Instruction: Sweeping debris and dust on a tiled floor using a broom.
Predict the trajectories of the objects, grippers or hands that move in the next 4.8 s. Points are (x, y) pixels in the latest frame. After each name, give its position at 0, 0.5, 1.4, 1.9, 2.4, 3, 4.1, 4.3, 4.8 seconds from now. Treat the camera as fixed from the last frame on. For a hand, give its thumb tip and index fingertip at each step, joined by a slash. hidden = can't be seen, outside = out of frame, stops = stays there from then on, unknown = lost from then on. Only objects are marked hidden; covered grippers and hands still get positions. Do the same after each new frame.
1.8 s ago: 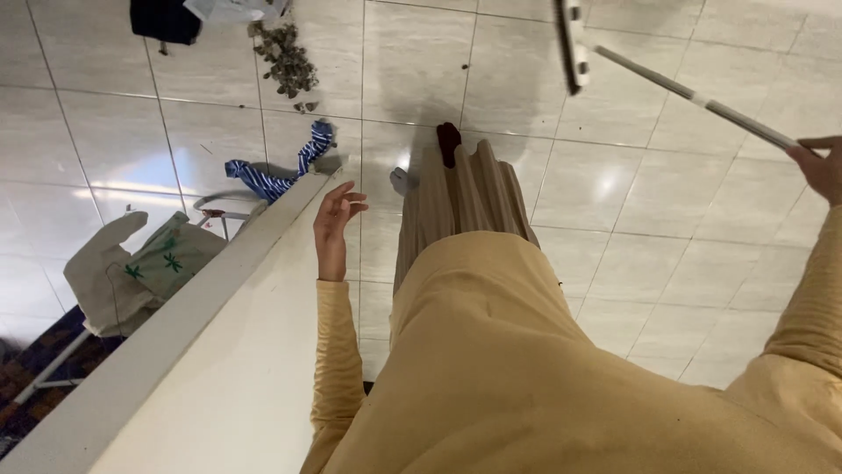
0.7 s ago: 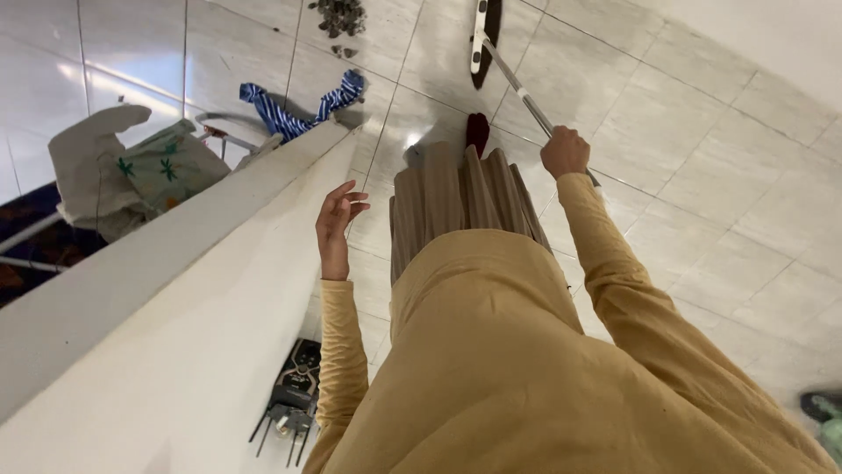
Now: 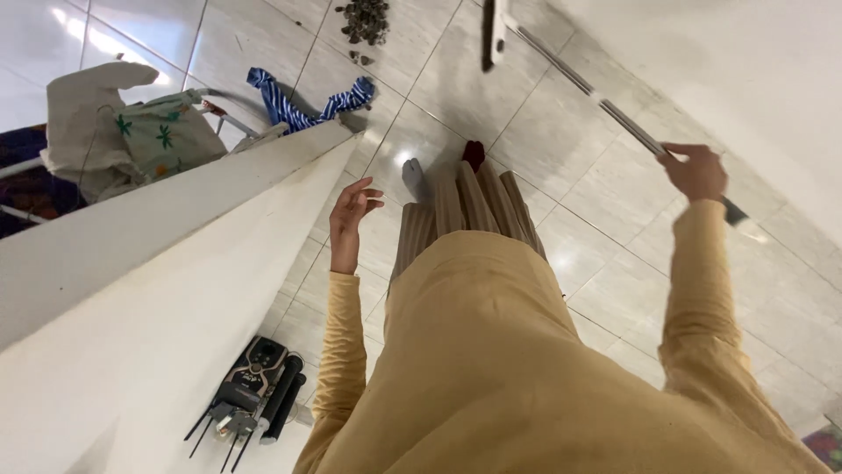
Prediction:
broom with metal handle: (595, 96) (649, 165) (497, 22) (448, 52) outside outside outside outside outside
blue and white striped cloth: (303, 112) (303, 112) (303, 112) (303, 112) (303, 112) (303, 112) (262, 37) outside outside
left hand: (364, 195)/(371, 179) (397, 166)/(405, 150) (353, 206)/(359, 190) (292, 146)/(297, 132) (313, 111)/(314, 109) (310, 81)/(306, 99) (237, 44)/(236, 47) outside unknown
right hand: (657, 155)/(664, 144) (656, 203)/(667, 202) (559, 66)/(569, 62) (516, 9)/outside outside outside outside outside outside

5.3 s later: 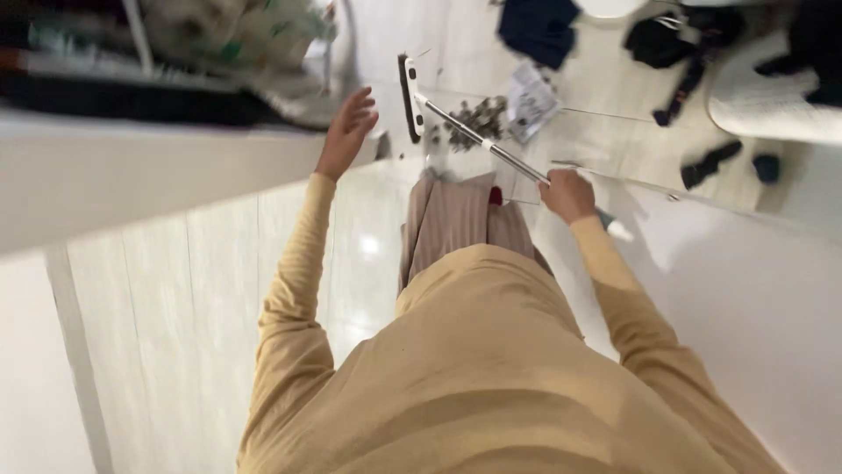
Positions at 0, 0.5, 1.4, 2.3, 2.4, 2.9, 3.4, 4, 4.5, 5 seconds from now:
broom with metal handle: (485, 144) (463, 154) (611, 70) (533, 134) (523, 124) (492, 42) (548, 186) (463, 163) (416, 91) outside
pile of gravel debris: (474, 124) (474, 124) (474, 124) (474, 124) (474, 124) (474, 124) (474, 124) (446, 103) hidden hidden
white printed paper sheet: (531, 100) (531, 100) (531, 100) (459, 108) (453, 102) hidden hidden hidden hidden hidden
left hand: (376, 116)/(369, 88) (333, 249)/(329, 232) (376, 169)/(380, 153) (351, 213)/(352, 198) (346, 220)/(347, 204) (335, 246)/(336, 233) (340, 227)/(344, 213) (320, 231)/(325, 219) (316, 224)/(320, 209) (322, 138)/(325, 125)
right hand: (536, 182)/(550, 187) (513, 154)/(522, 150) (654, 118)/(669, 121) (561, 167)/(565, 166) (546, 158)/(553, 156) (527, 77)/(527, 73) (574, 224)/(577, 222) (487, 202)/(486, 209) (430, 131)/(431, 136) (414, 25)/(417, 29)

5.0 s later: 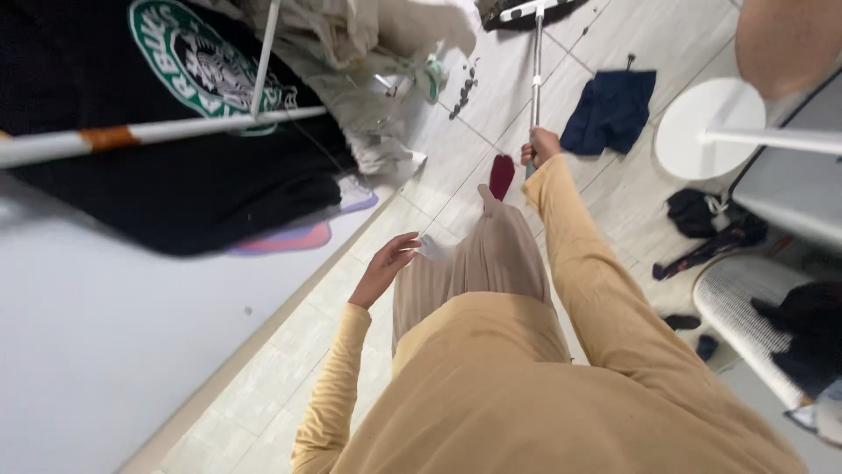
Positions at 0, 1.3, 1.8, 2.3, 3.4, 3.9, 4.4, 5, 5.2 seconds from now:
broom with metal handle: (537, 79) outside outside outside outside outside outside outside outside
left hand: (411, 255)/(417, 235) (495, 76)/(500, 58) outside outside outside outside outside outside outside
right hand: (530, 130)/(531, 136) (643, 32)/(632, 15) outside outside outside outside outside outside outside

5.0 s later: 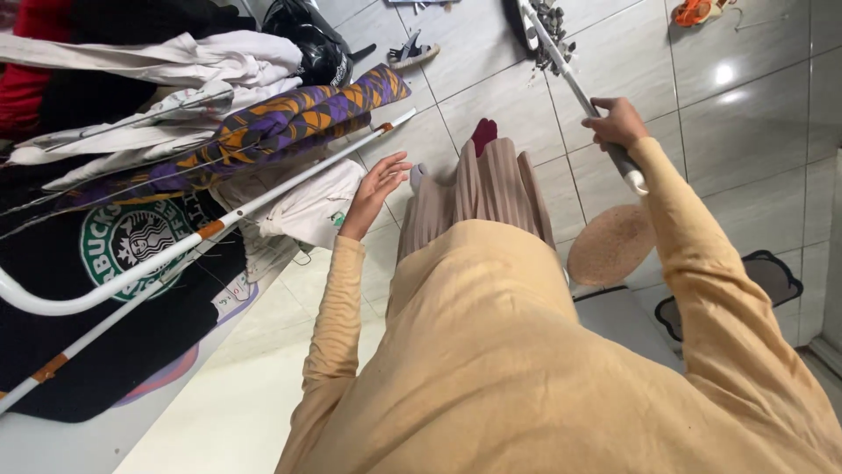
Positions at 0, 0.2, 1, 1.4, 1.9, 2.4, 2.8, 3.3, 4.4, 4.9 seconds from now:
broom with metal handle: (564, 68) (531, 90) (480, 110) (456, 84) (469, 1) (576, 15) outside (537, 107) outside outside
pile of gravel debris: (549, 34) (549, 34) (549, 34) (549, 34) (549, 34) (549, 34) (549, 34) (549, 34) outside outside
left hand: (399, 175)/(406, 155) (398, 171)/(404, 150) (374, 177)/(380, 155) (380, 175)/(387, 155) (363, 182)/(366, 163) (392, 162)/(396, 142) (398, 163)/(404, 142) (417, 139)/(424, 121) outside outside
right hand: (583, 123)/(589, 101) (572, 134)/(573, 115) (517, 156)/(513, 134) (505, 140)/(499, 113) (487, 55)/(490, 40) (585, 89)/(592, 69) (565, 40)/(576, 22) (576, 168)/(575, 143) outside outside

